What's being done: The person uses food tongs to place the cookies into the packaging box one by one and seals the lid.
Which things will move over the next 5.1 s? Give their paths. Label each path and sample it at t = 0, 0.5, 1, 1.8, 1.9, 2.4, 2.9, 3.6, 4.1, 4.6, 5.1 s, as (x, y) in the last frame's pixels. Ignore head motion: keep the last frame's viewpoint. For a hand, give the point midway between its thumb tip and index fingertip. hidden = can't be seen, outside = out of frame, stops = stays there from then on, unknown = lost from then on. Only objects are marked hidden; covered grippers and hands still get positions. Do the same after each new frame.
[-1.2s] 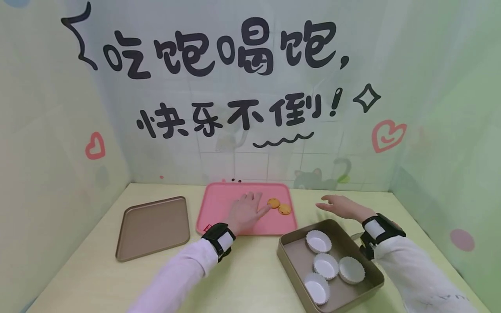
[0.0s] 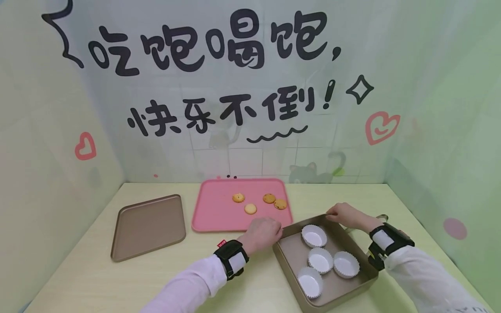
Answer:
square brown metal box with paper cups: (324, 261) (313, 262) (302, 263) (285, 262) (281, 262) (269, 264) stops
left hand: (274, 229) (266, 226) (259, 224) (248, 221) (246, 222) (236, 222) (232, 222) (230, 227) (228, 238) stops
right hand: (321, 218) (319, 220) (313, 222) (302, 225) (300, 226) (290, 226) (287, 226) (288, 225) (291, 219) unknown

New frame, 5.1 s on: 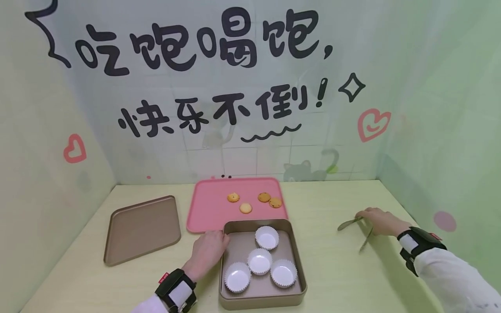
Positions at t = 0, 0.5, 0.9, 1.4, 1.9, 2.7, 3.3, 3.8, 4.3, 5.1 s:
metal food tongs: (362, 226) (347, 222) (324, 209) (296, 200) (285, 200) (282, 200) stops
right hand: (357, 223) (345, 224) (326, 212) (301, 202) (290, 201) stops

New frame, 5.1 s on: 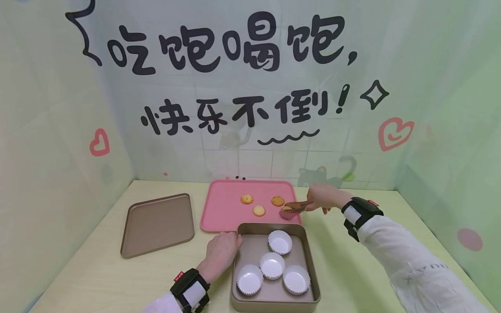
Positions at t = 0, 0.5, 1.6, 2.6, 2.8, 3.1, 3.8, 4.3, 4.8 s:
metal food tongs: (301, 207) (300, 203) (299, 235) (284, 204) (281, 205) (279, 205) stops
chocolate chip cookie: (287, 208) (281, 203) (281, 238) (281, 246) stops
right hand: (304, 209) (302, 203) (303, 232) (287, 207) (285, 208) (281, 209) stops

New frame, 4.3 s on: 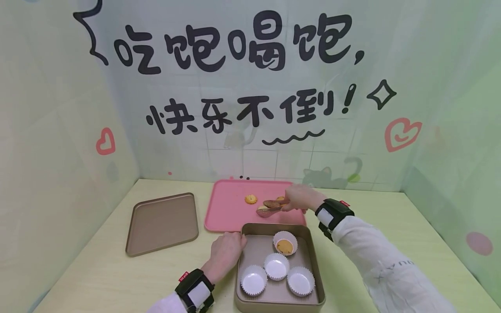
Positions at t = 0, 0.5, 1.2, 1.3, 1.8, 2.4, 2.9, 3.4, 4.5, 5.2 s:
metal food tongs: (279, 206) (279, 205) (290, 206) (293, 210) (302, 246) (300, 259) (300, 254) (305, 205) (298, 201) (297, 200)
plain pale round cookie: (264, 209) (264, 208) (266, 207) (268, 211) (274, 249) (276, 264) (276, 271) stops
right hand: (281, 208) (282, 209) (295, 210) (296, 213) (309, 245) (310, 257) (308, 252) (310, 212) (300, 205) (299, 204)

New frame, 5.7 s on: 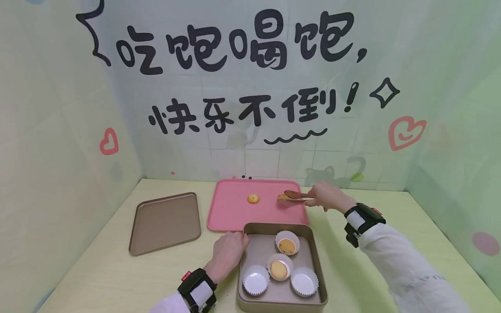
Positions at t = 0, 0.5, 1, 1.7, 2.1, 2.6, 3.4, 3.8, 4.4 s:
metal food tongs: (301, 199) (300, 207) (289, 254) (283, 267) (281, 228) (279, 200) (268, 198) stops
golden brown chip cookie: (283, 197) (274, 207) (260, 260) (256, 283) stops
right hand: (303, 204) (303, 212) (297, 251) (292, 263) (289, 230) (284, 204) (270, 201) stops

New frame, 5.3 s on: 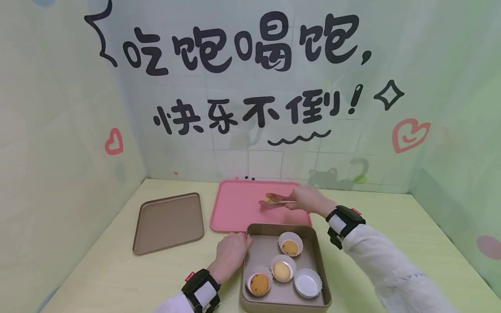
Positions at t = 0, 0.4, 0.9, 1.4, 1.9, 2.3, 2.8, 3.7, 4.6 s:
metal food tongs: (283, 201) (296, 206) (330, 242) (336, 274) (333, 277) (335, 278) (348, 241) (351, 209) (344, 217)
small golden cookie: (271, 200) (274, 203) (299, 240) (307, 276) (306, 280) (309, 287) stops
right hand: (287, 205) (302, 210) (333, 245) (343, 274) (339, 276) (340, 276) (354, 244) (350, 217) (336, 225)

